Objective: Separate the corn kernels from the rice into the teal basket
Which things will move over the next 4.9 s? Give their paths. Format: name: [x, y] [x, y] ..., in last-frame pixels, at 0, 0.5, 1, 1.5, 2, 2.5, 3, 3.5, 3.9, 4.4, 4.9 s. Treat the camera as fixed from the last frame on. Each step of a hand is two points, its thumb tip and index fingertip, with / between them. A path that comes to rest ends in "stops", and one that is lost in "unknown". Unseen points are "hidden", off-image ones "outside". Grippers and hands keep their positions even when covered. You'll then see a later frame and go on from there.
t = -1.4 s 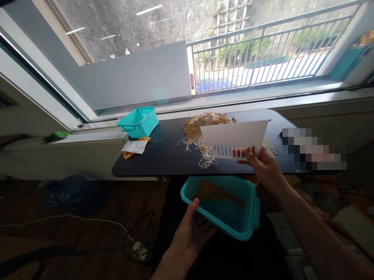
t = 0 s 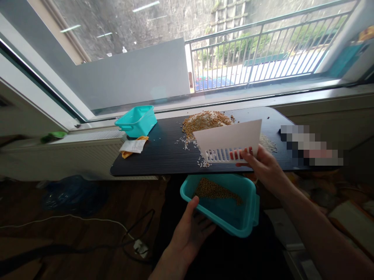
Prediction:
white slotted plastic scraper: [228, 142] [227, 143] [236, 136] [232, 134] [229, 139] [225, 143] [227, 148] [255, 129] [225, 156] [229, 155] [248, 147]
right hand: [240, 150]/[242, 152] [240, 151]/[241, 153] [248, 144]/[247, 145] [242, 140]/[243, 142] [240, 146]/[241, 146] [237, 150]/[236, 150] [242, 152]/[242, 153] [245, 150]/[244, 156] [220, 175]/[222, 178] [224, 171]/[225, 182] [244, 161]/[248, 174]

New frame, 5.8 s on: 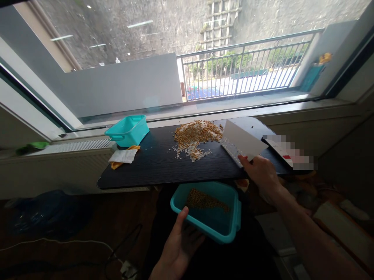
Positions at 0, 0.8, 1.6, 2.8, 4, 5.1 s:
white slotted plastic scraper: [241, 143] [211, 135] [203, 142] [210, 146] [217, 149] [216, 160]
right hand: [240, 155]/[244, 167] [217, 143]/[218, 146] [210, 149]/[214, 151] [216, 156]/[218, 156] [230, 156]/[231, 159] [228, 169]/[229, 171]

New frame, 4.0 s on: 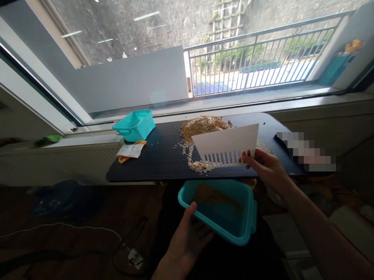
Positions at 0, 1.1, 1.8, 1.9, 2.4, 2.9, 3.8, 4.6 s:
white slotted plastic scraper: [226, 146] [224, 158] [222, 152] [223, 152] [220, 154] [217, 154] [211, 155] [214, 152]
teal basket with corn kernels: [217, 209] [216, 211] [213, 209] [213, 209] [214, 209] [213, 209] [213, 210] [205, 204]
left hand: [193, 201]/[205, 207] [193, 202]/[204, 207] [189, 201]/[201, 206] [189, 201]/[201, 206] [189, 201]/[201, 206] [190, 201]/[201, 206] [190, 201]/[202, 206] [192, 205]/[196, 204]
right hand: [241, 154]/[242, 158] [238, 167]/[239, 170] [233, 162]/[235, 164] [234, 162]/[235, 164] [232, 164]/[233, 166] [230, 163]/[232, 165] [225, 163]/[228, 168] [232, 162]/[237, 170]

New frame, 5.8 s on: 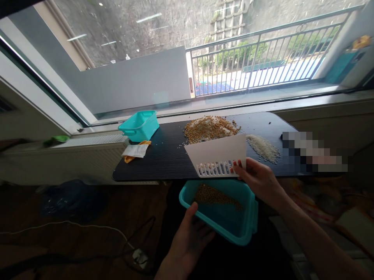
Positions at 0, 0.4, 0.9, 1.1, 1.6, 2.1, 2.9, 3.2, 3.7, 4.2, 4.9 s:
white slotted plastic scraper: [217, 156] [228, 160] [246, 154] [243, 161] [253, 154] [241, 149] [245, 155] [255, 157] [242, 157] [261, 151] [266, 142]
left hand: [196, 200]/[207, 206] [195, 200]/[206, 206] [197, 202]/[207, 205] [198, 202]/[207, 205] [197, 202]/[206, 206] [199, 202]/[209, 205] [201, 202]/[210, 205] [201, 202]/[210, 205] [201, 203]/[211, 207] stops
right hand: [232, 165]/[238, 171] [240, 170]/[241, 174] [256, 168]/[256, 169] [253, 174]/[253, 176] [259, 167]/[261, 171] [250, 159]/[250, 164] [258, 168]/[258, 169] [263, 173]/[263, 173] [244, 171]/[247, 175] [262, 166]/[267, 172] [270, 157]/[274, 163]

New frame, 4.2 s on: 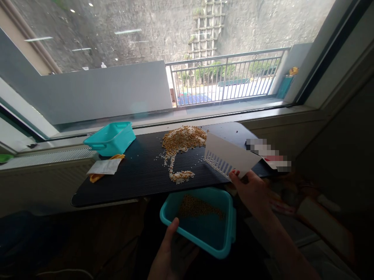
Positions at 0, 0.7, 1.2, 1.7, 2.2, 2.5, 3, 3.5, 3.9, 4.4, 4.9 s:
white slotted plastic scraper: [228, 158] [232, 149] [214, 158] [214, 161] [213, 164] [216, 167] [213, 162] [212, 166] [212, 162] [210, 162] [213, 162]
right hand: [229, 171]/[234, 177] [236, 162]/[240, 168] [221, 172]/[224, 175] [222, 173]/[225, 175] [220, 176]/[224, 177] [225, 180]/[228, 180] [220, 174]/[225, 176] [220, 176]/[224, 177] [218, 174]/[223, 176] [218, 173]/[224, 176] unknown

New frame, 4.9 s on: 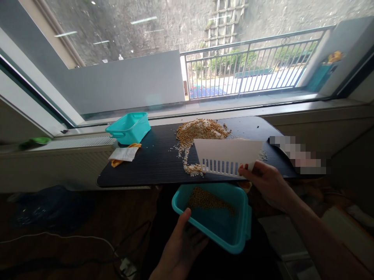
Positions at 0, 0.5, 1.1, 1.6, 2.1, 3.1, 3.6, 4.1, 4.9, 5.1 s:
white slotted plastic scraper: [232, 157] [236, 157] [241, 155] [230, 158] [225, 159] [226, 156] [223, 161] [221, 163] [221, 166] [231, 157]
teal basket with corn kernels: [212, 215] [212, 214] [212, 214] [211, 214] [211, 214] [204, 213] [208, 215] stops
left hand: [189, 206]/[199, 210] [189, 206]/[199, 210] [188, 207]/[198, 208] [188, 206]/[198, 209] [188, 206]/[198, 208] [181, 208]/[192, 210] [184, 206]/[196, 211] stops

